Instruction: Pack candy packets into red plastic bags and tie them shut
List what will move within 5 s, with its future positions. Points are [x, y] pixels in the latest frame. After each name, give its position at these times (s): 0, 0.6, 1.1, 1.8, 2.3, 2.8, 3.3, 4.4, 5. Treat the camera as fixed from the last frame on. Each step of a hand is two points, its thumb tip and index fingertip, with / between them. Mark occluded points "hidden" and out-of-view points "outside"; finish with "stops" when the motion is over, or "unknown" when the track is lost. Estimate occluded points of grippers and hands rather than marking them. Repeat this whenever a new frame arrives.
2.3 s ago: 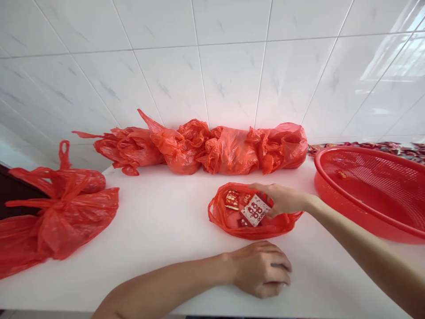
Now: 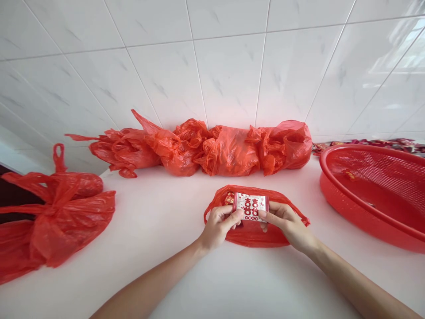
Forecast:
white candy packet with red characters: [250, 206] [247, 203] [247, 204] [247, 205] [247, 206] [251, 226] [251, 228] [253, 234] [257, 234]
left hand: [243, 209]/[235, 227] [241, 206]/[236, 224] [241, 207]/[237, 226] [241, 207]/[235, 225] [243, 209]/[242, 217] [249, 217]/[243, 228] [250, 223]/[249, 226] [252, 222]/[256, 225] [252, 218]/[256, 221]
right hand: [257, 214]/[253, 217] [262, 208]/[264, 225] [262, 209]/[265, 223] [262, 210]/[268, 225] [261, 212]/[268, 229] [257, 215]/[259, 225] [258, 217]/[259, 228] [255, 220]/[257, 229] [256, 220]/[261, 228]

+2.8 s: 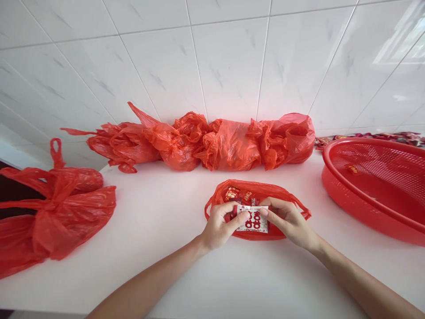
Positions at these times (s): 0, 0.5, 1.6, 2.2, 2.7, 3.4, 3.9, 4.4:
white candy packet with red characters: [252, 220] [252, 222] [254, 228] [258, 228] [256, 223] [258, 211] [255, 209] [255, 209]
left hand: [250, 211]/[244, 222] [251, 217]/[250, 220] [253, 216]/[257, 219] [253, 212]/[257, 215] [249, 206]/[255, 209] [246, 204]/[251, 203] [238, 209]/[243, 196] [220, 203]/[224, 200]
right hand: [258, 210]/[260, 219] [259, 211]/[260, 222] [256, 214]/[258, 223] [257, 214]/[262, 222] [259, 208]/[262, 215] [267, 196]/[270, 207] [273, 191]/[270, 190] [293, 208]/[287, 193]

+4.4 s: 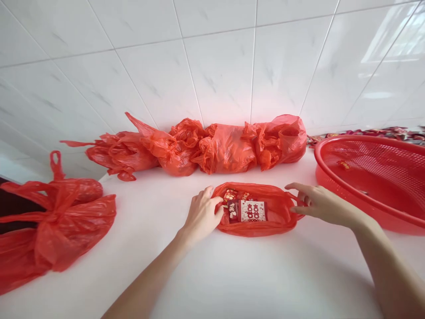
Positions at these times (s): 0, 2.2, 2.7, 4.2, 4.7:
red plastic bag: [256, 213] [247, 186] [243, 184] [233, 186] [236, 184]
left hand: [218, 205]/[223, 202] [219, 140]/[213, 125] [211, 151]/[195, 128] [217, 168]/[214, 157] [216, 191]/[216, 189]
right hand: [289, 206]/[283, 192] [265, 132]/[258, 145] [268, 129]/[261, 141] [256, 150]/[256, 152] [258, 152]/[261, 156]

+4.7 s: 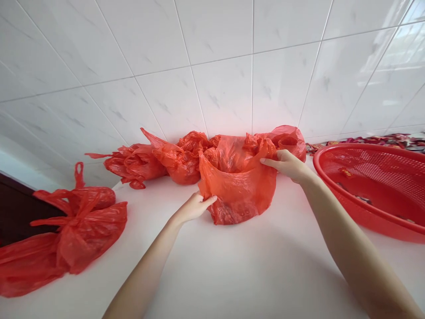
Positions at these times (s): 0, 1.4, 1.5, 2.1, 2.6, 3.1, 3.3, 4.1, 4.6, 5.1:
red plastic bag: [238, 191] [237, 192] [237, 193] [233, 191] [235, 198] [242, 197] [242, 197] [244, 190] [245, 196] [246, 197]
left hand: [220, 198]/[220, 196] [216, 146]/[219, 150] [218, 143]/[223, 149] [229, 152]/[228, 151] [208, 143]/[210, 141] [219, 156]/[215, 144] [222, 163]/[220, 163] [213, 155]/[211, 145] [230, 163]/[233, 157] [240, 168]/[239, 157]
right hand: [258, 161]/[261, 165] [254, 161]/[265, 166] [254, 163]/[263, 167] [240, 174]/[241, 162] [248, 151]/[251, 162] [261, 154]/[266, 157] [265, 155]/[268, 157] [260, 148]/[261, 157] [242, 175]/[239, 178] [236, 174]/[247, 188]

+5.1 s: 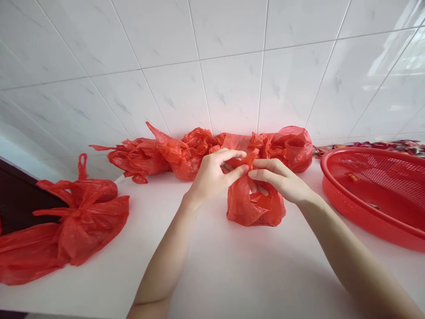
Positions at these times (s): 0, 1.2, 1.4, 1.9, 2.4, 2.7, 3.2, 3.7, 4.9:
red plastic bag: [254, 197] [257, 199] [256, 200] [254, 197] [254, 197] [253, 201] [258, 188] [258, 198] [255, 200]
left hand: [249, 167]/[248, 155] [245, 170]/[236, 185] [250, 175]/[242, 188] [246, 165]/[251, 173] [235, 162]/[236, 153] [230, 168]/[231, 162] [223, 148]/[219, 142] [247, 159]/[245, 152] [257, 163]/[257, 156]
right hand: [246, 172]/[256, 187] [264, 175]/[254, 172] [263, 174]/[250, 175] [255, 172]/[252, 169] [271, 181]/[272, 185] [286, 204]/[292, 214] [292, 167]/[294, 169] [267, 166]/[271, 169] [254, 166]/[254, 159]

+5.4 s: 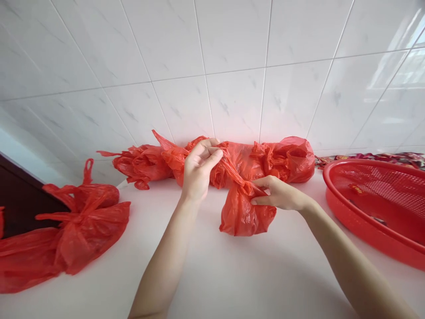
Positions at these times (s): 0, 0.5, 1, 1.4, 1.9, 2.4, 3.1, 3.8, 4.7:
red plastic bag: [246, 209] [240, 210] [259, 222] [250, 217] [247, 216] [245, 222] stops
left hand: [227, 152]/[222, 146] [243, 161]/[240, 154] [243, 161]/[240, 153] [238, 159]/[233, 150] [231, 156]/[229, 150] [246, 167]/[244, 160] [239, 170]/[248, 160] [241, 171]/[251, 163] [249, 185]/[251, 170]
right hand: [250, 203]/[258, 203] [241, 192]/[242, 190] [242, 194]/[245, 196] [242, 195]/[245, 201] [238, 200]/[245, 203] [241, 181]/[243, 187] [243, 181]/[251, 190] [249, 181]/[256, 189] [253, 183]/[259, 188]

